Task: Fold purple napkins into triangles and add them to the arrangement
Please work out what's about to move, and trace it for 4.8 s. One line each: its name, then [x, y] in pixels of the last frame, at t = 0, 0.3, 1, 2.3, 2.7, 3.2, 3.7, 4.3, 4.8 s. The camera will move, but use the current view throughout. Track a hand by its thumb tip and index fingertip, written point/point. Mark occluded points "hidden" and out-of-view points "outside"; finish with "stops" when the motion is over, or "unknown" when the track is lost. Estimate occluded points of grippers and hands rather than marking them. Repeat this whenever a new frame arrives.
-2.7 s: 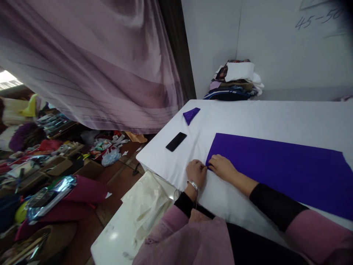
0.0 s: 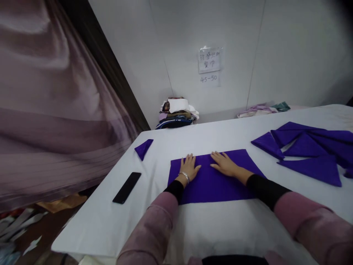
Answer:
purple cloth napkin: [210, 175] [210, 176] [221, 177] [207, 178] [212, 174] [212, 172] [219, 158] [220, 163] [223, 166]
left hand: [200, 165]/[195, 157] [203, 163]/[197, 156] [187, 160]/[186, 158] [181, 165]/[184, 159] [175, 163]/[176, 161] [174, 161]/[176, 158] [196, 139]/[197, 141] [206, 140]/[206, 143] [210, 146]/[209, 148]
right hand: [211, 166]/[210, 156] [206, 165]/[205, 156] [240, 153]/[238, 151] [208, 242]/[196, 199] [203, 220]/[195, 194] [207, 197]/[198, 194] [230, 171]/[234, 175] [231, 162]/[235, 164] [238, 166]/[242, 168]

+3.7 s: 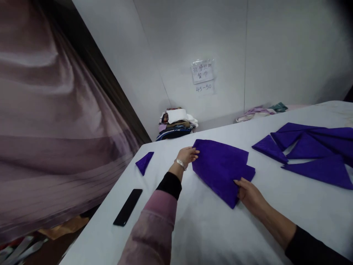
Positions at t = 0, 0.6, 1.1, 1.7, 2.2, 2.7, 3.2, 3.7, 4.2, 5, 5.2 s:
purple cloth napkin: [221, 168] [223, 172] [226, 175] [227, 177] [229, 179] [233, 179] [234, 176] stops
left hand: [196, 149]/[197, 151] [207, 149]/[207, 151] [211, 154]/[211, 156] [212, 152]/[212, 156] [213, 155]/[211, 156] [212, 162]/[209, 162] [210, 173]/[210, 175] [210, 175]/[210, 173] [216, 183]/[219, 178] [221, 192]/[217, 180] [222, 193]/[218, 180]
right hand: [233, 181]/[238, 184] [233, 171]/[237, 172] [241, 175]/[246, 175] [244, 174]/[248, 177] [257, 167]/[259, 167] [249, 160]/[250, 161] [229, 201]/[225, 186] [234, 208]/[227, 190] [224, 208]/[219, 188] [266, 218]/[258, 193] [246, 219]/[239, 192]

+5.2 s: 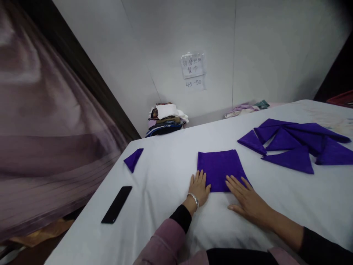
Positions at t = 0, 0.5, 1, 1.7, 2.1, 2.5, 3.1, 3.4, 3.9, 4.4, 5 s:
left hand: [210, 185]/[206, 174] [212, 186]/[208, 173] [212, 186]/[207, 174] [212, 186]/[208, 174] [212, 186]/[209, 175] [213, 200]/[208, 183] [212, 200]/[206, 184] [200, 184]/[198, 178] [199, 191]/[198, 191] [222, 199]/[215, 180] [225, 201]/[215, 181]
right hand: [229, 206]/[224, 183] [193, 178]/[193, 168] [196, 159]/[198, 151] [200, 157]/[197, 157] [200, 156]/[198, 156] [201, 181]/[197, 171] [254, 204]/[248, 183] [250, 201]/[242, 185] [217, 209]/[209, 191] [214, 210]/[206, 189] [256, 209]/[251, 188]

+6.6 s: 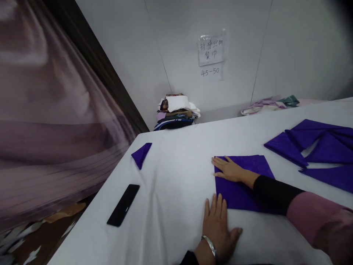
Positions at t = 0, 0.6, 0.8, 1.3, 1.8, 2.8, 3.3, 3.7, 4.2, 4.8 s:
purple cloth napkin: [245, 184] [244, 184] [248, 182] [235, 176] [241, 195] [240, 198] [239, 199] [240, 195] [227, 191] [232, 192]
left hand: [235, 227]/[227, 199] [241, 229]/[227, 200] [238, 225]/[226, 199] [198, 178]/[205, 174] [228, 198]/[223, 184] [231, 208]/[216, 186] [232, 249]/[217, 214] [217, 226]/[220, 213] [189, 186]/[191, 180] [230, 165]/[227, 157]
right hand: [214, 175]/[210, 162] [219, 153]/[217, 149] [239, 152]/[235, 151] [259, 165]/[257, 165] [275, 222]/[286, 225] [206, 176]/[203, 164] [206, 176]/[202, 164] [237, 163]/[233, 158] [252, 178]/[250, 177] [237, 165]/[247, 171]

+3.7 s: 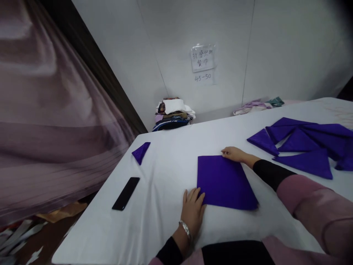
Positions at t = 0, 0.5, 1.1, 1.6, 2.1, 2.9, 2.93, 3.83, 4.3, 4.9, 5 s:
purple cloth napkin: [224, 181] [213, 178] [218, 179] [217, 181] [217, 180] [221, 181] [221, 181] [221, 185] [220, 180] [221, 173] [222, 179]
left hand: [203, 205]/[206, 195] [181, 175]/[183, 171] [217, 158]/[215, 151] [218, 159]/[215, 152] unknown
right hand: [223, 155]/[221, 152] [235, 167]/[234, 167] [222, 156]/[230, 161] [217, 154]/[218, 156] [236, 167]/[238, 167] [253, 178]/[257, 180] [254, 176]/[257, 179] [211, 162]/[208, 156] [248, 205]/[235, 196] [233, 200]/[224, 182] [231, 193]/[224, 184]

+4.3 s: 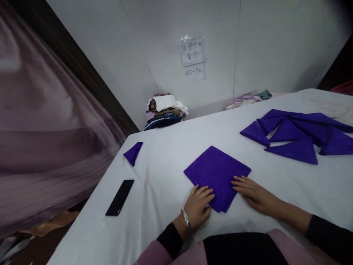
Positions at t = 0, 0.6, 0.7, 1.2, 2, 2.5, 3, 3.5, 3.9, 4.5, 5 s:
left hand: [208, 210]/[216, 198] [210, 184]/[212, 183] [211, 182]/[213, 181] [211, 173]/[209, 179] [209, 170]/[207, 177] [210, 172]/[208, 179] [212, 174]/[213, 182] [218, 179]/[217, 181] [218, 179]/[217, 182] [213, 172]/[213, 182] [217, 175]/[216, 186]
right hand: [244, 197]/[231, 189] [230, 194]/[221, 177] [228, 187]/[221, 179] [222, 176]/[221, 176] [221, 173]/[220, 174] [223, 173]/[222, 174] [221, 173]/[222, 175] [221, 174]/[220, 173] [221, 176]/[220, 175] [222, 178]/[223, 178] [223, 178]/[224, 179]

